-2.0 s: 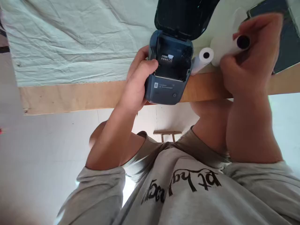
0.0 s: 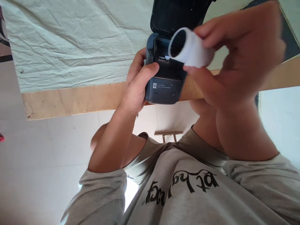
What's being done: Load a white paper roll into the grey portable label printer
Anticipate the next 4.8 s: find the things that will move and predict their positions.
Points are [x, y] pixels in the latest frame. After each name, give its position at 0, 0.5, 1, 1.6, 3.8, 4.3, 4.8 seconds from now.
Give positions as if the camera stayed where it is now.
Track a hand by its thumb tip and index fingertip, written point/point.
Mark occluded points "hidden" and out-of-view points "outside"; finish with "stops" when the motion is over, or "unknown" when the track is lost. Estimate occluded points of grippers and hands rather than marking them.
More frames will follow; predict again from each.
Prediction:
white paper roll with wide core: [191, 49] [166, 70] [169, 72] [165, 93] hidden [240, 34] [234, 40]
left hand: [160, 63]/[160, 56] [161, 68]/[161, 56] [163, 85]/[154, 36] [164, 73]/[164, 56] [154, 51]/[157, 61] [153, 48]/[158, 62] [154, 49]/[162, 57]
right hand: [190, 68]/[196, 49] [171, 82]/[171, 85] unknown

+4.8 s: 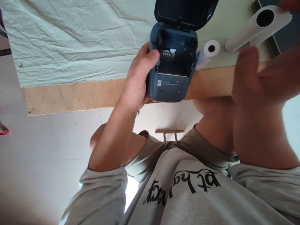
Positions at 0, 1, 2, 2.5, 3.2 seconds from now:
white paper roll with narrow core: [208, 54] [209, 37] [176, 67] [173, 86] [173, 85]
left hand: [159, 42]/[168, 51] [154, 32]/[167, 51] [166, 84]/[159, 28] [165, 61]/[169, 47] [173, 56]/[172, 54]
right hand: [230, 64]/[249, 24] [197, 59]/[213, 28] unknown

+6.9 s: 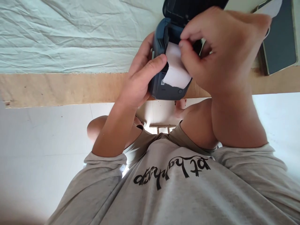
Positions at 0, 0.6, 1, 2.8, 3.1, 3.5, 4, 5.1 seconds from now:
grey portable label printer: [172, 61] [175, 61] [174, 60] [178, 61] [179, 60] [178, 61] [174, 64] [179, 62]
white paper roll with wide core: [242, 39] [242, 39] hidden [236, 37] [237, 39] [246, 30] [194, 42] [181, 84]
white paper roll with narrow core: [176, 60] [203, 46] [227, 33] [211, 43] stops
left hand: [168, 40]/[171, 34] [165, 42]/[169, 35] [165, 24]/[167, 10] [169, 41]/[176, 42] [169, 41]/[176, 39] [170, 42]/[176, 41] [162, 50]/[173, 40] [177, 82]/[173, 49]

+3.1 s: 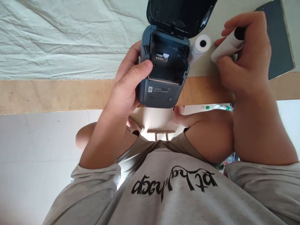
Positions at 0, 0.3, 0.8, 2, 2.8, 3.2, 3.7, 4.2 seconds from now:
white paper roll with wide core: [229, 46] [238, 36] [178, 48] [168, 93] [164, 93] [157, 95] [162, 76] [164, 70]
left hand: [150, 48]/[160, 46] [152, 49]/[160, 48] [145, 57]/[158, 47] [164, 91]/[159, 56] [136, 47]/[162, 37] [123, 34]/[161, 55] [137, 38]/[156, 56] [130, 42]/[158, 62]
right hand: [219, 64]/[223, 25] [224, 57]/[241, 8] [177, 68]/[173, 45] [216, 44]/[196, 17] [173, 81]/[175, 46] [170, 93]/[169, 46] unknown

